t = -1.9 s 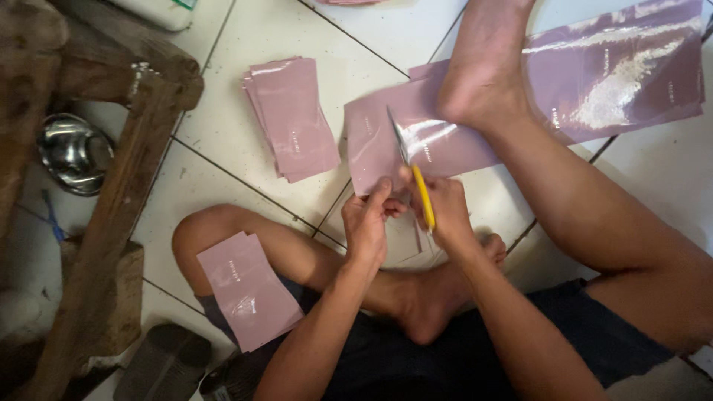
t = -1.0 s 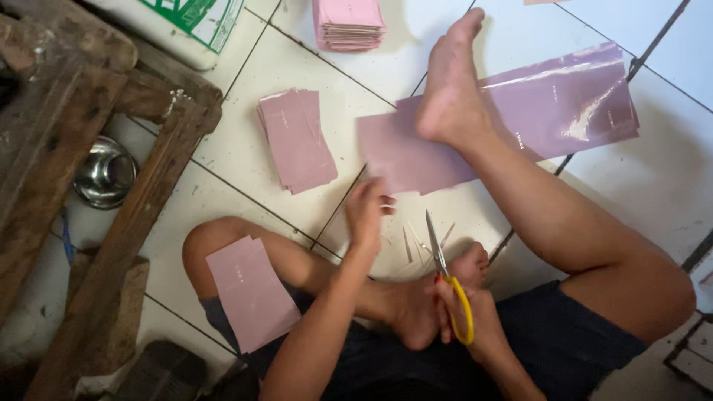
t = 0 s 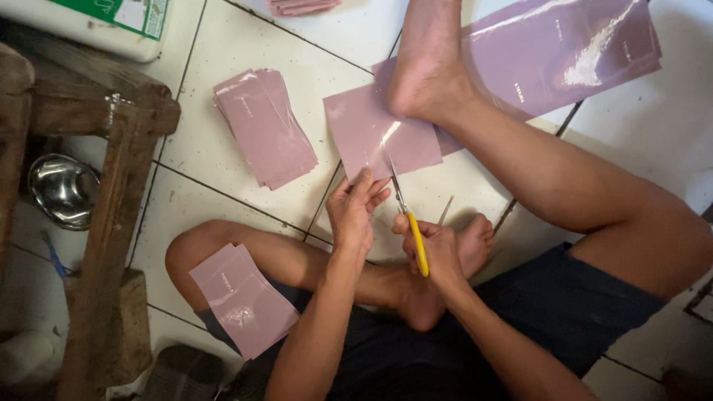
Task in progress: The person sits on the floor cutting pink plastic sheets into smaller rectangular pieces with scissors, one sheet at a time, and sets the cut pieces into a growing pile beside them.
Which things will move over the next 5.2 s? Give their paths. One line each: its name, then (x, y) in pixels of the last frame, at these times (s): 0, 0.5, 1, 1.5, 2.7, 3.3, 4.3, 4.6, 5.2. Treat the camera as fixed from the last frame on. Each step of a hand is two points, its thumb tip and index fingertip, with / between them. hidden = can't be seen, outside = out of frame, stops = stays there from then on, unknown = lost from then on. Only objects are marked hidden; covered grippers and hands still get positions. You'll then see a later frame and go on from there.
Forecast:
yellow and red handled scissors: (408, 215) (402, 205) (395, 188) (393, 160) (453, 202) (436, 209) (461, 270) (469, 272) (474, 259)
glossy pink plastic sheet: (382, 134) (381, 135) (380, 134) (381, 130) (412, 123) (359, 189) (398, 246) (413, 263) (403, 269)
left hand: (367, 172)/(372, 169) (366, 174)/(369, 173) (368, 176)/(373, 181) (364, 173)/(371, 173) (385, 140)/(380, 134) (347, 205)/(335, 168) (387, 265)/(382, 219) (399, 273)/(399, 236) (388, 272)/(394, 243)
right hand: (399, 218)/(396, 235) (392, 206)/(393, 228) (392, 196)/(387, 211) (387, 163)/(381, 190) (438, 211)/(436, 219) (435, 215)/(419, 230) (453, 296)/(441, 278) (460, 307)/(436, 264) (468, 277)/(454, 282)

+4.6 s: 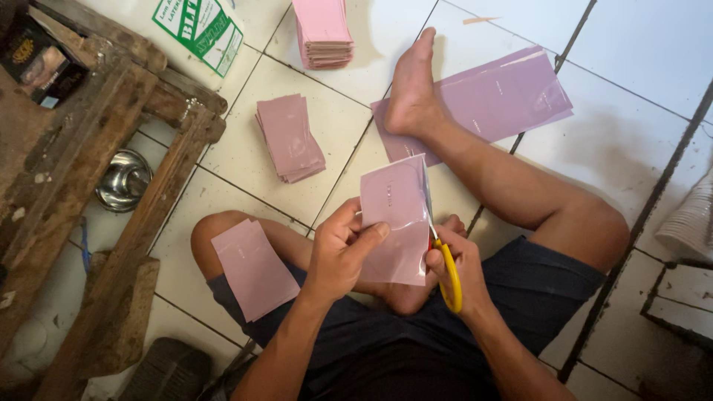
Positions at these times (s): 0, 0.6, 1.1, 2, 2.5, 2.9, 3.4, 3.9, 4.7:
yellow and red handled scissors: (438, 242) (447, 253) (427, 248) (439, 243) (435, 243) (430, 246) (429, 250) (427, 254) (407, 228)
glossy pink plastic sheet: (394, 221) (388, 241) (282, 137) (293, 137) stops
glossy pink plastic sheet: (476, 105) (476, 105) (476, 105) (476, 105) (485, 101) (482, 106) (479, 105) (432, 133) (430, 136)
left hand: (384, 228)/(385, 204) (377, 243)/(382, 223) (276, 140)/(274, 133) (397, 190)/(398, 181) (401, 161)/(394, 149) (400, 161)/(395, 157) (398, 154)/(395, 150) (350, 175)/(358, 173) (369, 192)/(371, 193)
right hand: (430, 259)/(415, 244) (442, 266)/(432, 277) (423, 252)/(413, 267) (433, 249)/(420, 261) (432, 247)/(417, 259) (427, 250)/(413, 263) (424, 254)/(410, 264) (422, 260)/(410, 269) (409, 225)/(395, 248)

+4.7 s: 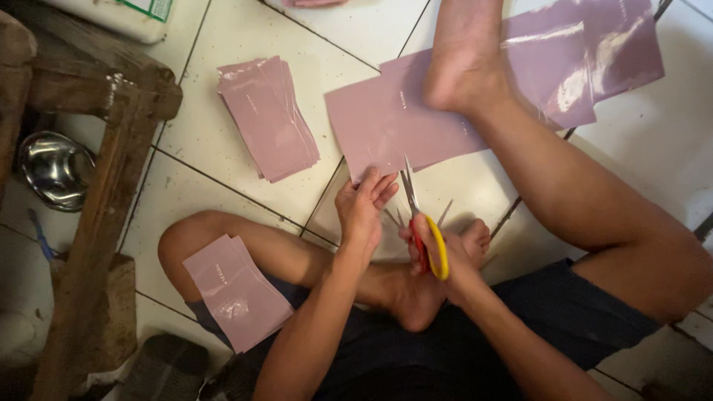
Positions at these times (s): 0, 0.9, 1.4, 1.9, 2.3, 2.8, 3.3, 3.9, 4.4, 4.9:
yellow and red handled scissors: (419, 218) (404, 193) (400, 160) (429, 162) (442, 217) (427, 241) (416, 211) (413, 196) (404, 177) (419, 137)
glossy pink plastic sheet: (459, 104) (459, 107) (460, 105) (502, 85) (489, 91) (433, 110) (430, 115) (428, 117) (431, 116) (434, 112)
small pink plastic rectangle: hidden hidden hidden (274, 99) (268, 119) (268, 119) (268, 119) (268, 119) (268, 119) hidden
left hand: (373, 170)/(376, 167) (372, 172)/(380, 175) (371, 173)/(378, 175) (292, 154)/(298, 151) (398, 148)/(401, 151) (373, 166)/(377, 165) (368, 174)/(369, 173) (366, 176)/(370, 176) (367, 175)/(372, 177) (298, 154)/(305, 152)
right hand: (422, 218)/(403, 239) (401, 199)/(401, 223) (392, 161)/(389, 188) (421, 166)/(410, 184) (435, 225)/(433, 241) (436, 243)/(411, 266) (409, 216)/(406, 232) (406, 202)/(407, 220) (395, 181)/(402, 205) (412, 145)/(407, 173)

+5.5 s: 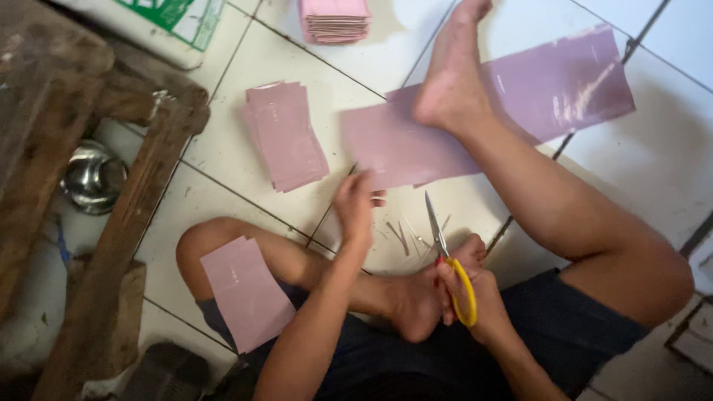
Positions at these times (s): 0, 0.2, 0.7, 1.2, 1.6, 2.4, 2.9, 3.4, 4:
yellow and red handled scissors: (447, 257) (429, 263) (410, 229) (406, 223) (401, 207) (424, 179) (434, 238) (424, 256) (411, 233)
glossy pink plastic sheet: (423, 141) (409, 145) (402, 150) (402, 150) (405, 151) (430, 145) (434, 141) (391, 150) (386, 153)
left hand: (370, 175)/(375, 174) (373, 188)/(378, 187) (371, 192)/(374, 192) (369, 193)/(372, 194) (369, 193)/(372, 195) (294, 172)/(300, 171) (406, 170)/(410, 177) (376, 184)/(380, 186) (369, 192)/(373, 194)
right hand: (441, 264)/(430, 280) (441, 267)/(416, 287) (403, 230)/(394, 246) (397, 226)/(401, 249) (393, 208)/(394, 233) (416, 182)/(407, 202) (425, 247)/(423, 257) (431, 255)/(408, 277) (403, 237)/(404, 257)

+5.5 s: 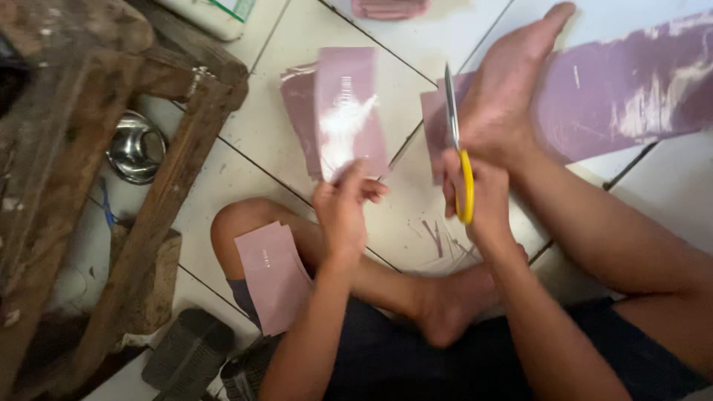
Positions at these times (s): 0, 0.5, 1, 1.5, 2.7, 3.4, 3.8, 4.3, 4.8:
yellow and red handled scissors: (460, 151) (476, 240) (460, 233) (460, 226) (491, 261) (549, 112) (703, 93) outside outside
glossy pink plastic sheet: (443, 131) (446, 133) (339, 94) (322, 107) (326, 112) stops
glossy pink plastic sheet: (585, 98) (585, 98) (585, 98) (585, 98) (608, 97) (637, 96) (611, 90) outside outside
small pink plastic rectangle: (349, 114) (323, 115) hidden hidden hidden hidden hidden hidden hidden
left hand: (359, 168)/(366, 169) (444, 147)/(437, 156) (322, 121)/(328, 114) (309, 126)/(314, 125) (465, 131)/(461, 127) (509, 157)/(498, 131) (446, 130)/(448, 123) (450, 124)/(435, 110) (706, 215)/(688, 126)
right hand: (448, 156)/(443, 184) (465, 251)/(459, 250) (447, 243)/(445, 242) (448, 238)/(448, 239) (481, 272)/(467, 266) (514, 130)/(534, 122) (674, 84)/(695, 83) (672, 125)/(699, 128) (527, 165)/(543, 162)

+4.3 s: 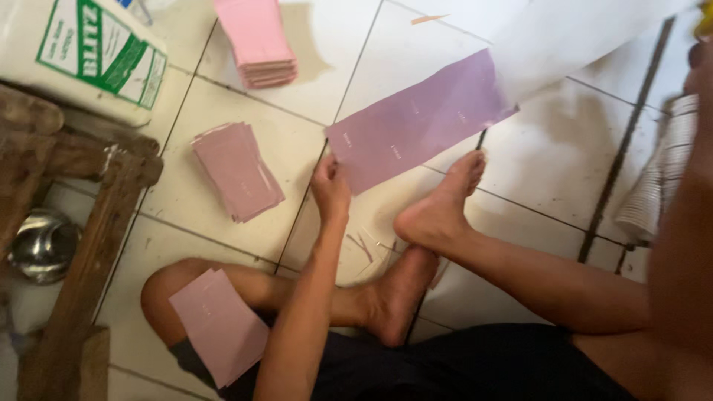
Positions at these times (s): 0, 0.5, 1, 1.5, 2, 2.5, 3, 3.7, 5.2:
yellow and red handled scissors: (704, 22) (643, 104) (624, 48) (544, 108) (494, 214) (438, 232) (424, 233) (425, 240) (358, 250)
glossy pink plastic sheet: (590, 39) (549, 52) (466, 122) (419, 141) (420, 137) (408, 138) (408, 138) (408, 138) (386, 162)
small pink plastic rectangle: (219, 326) (219, 326) (219, 326) (219, 326) (219, 326) (219, 326) (219, 328) (241, 165) (237, 180)
left hand: (344, 160)/(331, 153) (486, 159)/(453, 111) (340, 178)/(341, 176) (362, 183)/(357, 182) (358, 173)/(357, 173) (241, 290)/(216, 275) (201, 342)/(193, 345) (224, 176)/(219, 171) (322, 220)/(325, 219)
right hand: (462, 118)/(473, 115) (405, 173)/(414, 167) (578, 26)/(600, 23) (509, 113)/(516, 115) (473, 223)/(470, 217) (422, 245)/(422, 252) (410, 247)/(412, 251) (408, 253)/(409, 255) (354, 256)/(352, 272)

